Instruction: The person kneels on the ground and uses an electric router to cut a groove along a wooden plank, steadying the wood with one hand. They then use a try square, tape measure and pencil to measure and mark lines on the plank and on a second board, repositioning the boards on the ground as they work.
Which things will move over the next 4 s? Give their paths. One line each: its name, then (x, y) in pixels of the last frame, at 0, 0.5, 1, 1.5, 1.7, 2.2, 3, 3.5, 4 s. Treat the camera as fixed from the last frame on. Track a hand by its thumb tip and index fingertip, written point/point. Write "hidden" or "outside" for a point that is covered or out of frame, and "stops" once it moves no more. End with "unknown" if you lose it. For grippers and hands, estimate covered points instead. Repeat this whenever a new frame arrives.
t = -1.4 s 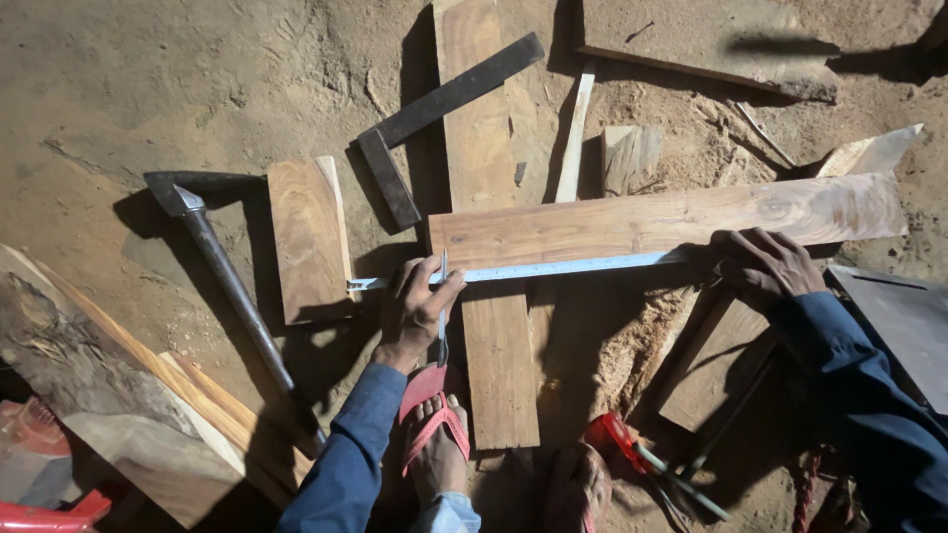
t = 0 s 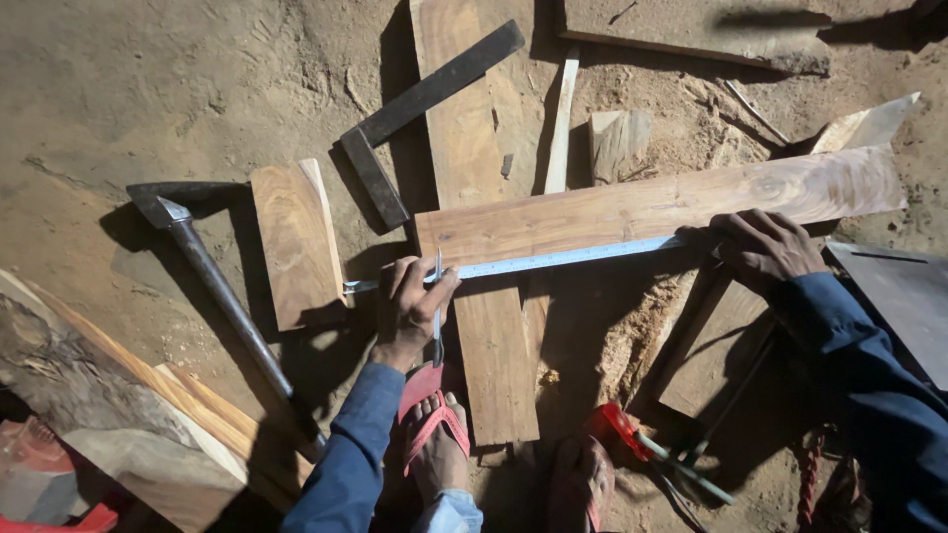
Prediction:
long reddish wooden plank: (659, 212) (658, 210) (658, 212) (616, 223) (607, 224) (602, 225) (611, 223) stops
tape measure with light blue blade: (545, 259) (541, 257) (540, 257) (505, 272) (489, 275) stops
thin grey pencil: (438, 303) (435, 280) (446, 269) (395, 290) (383, 291) (388, 308) (402, 320) (402, 320) (438, 285)
left hand: (456, 284)/(456, 271) (465, 288)/(461, 254) (458, 289)/(476, 241) (412, 301)/(428, 261) (397, 307)/(414, 263) (422, 282)/(415, 268) (411, 301)/(414, 291) (423, 303)/(415, 290) (473, 265)/(478, 253)
right hand: (719, 248)/(703, 207) (709, 255)/(699, 220) (705, 252)/(694, 205) (675, 272)/(650, 220) (661, 271)/(642, 226) (665, 272)/(648, 237) (673, 275)/(652, 252) (668, 274)/(651, 247) (657, 280)/(665, 276)

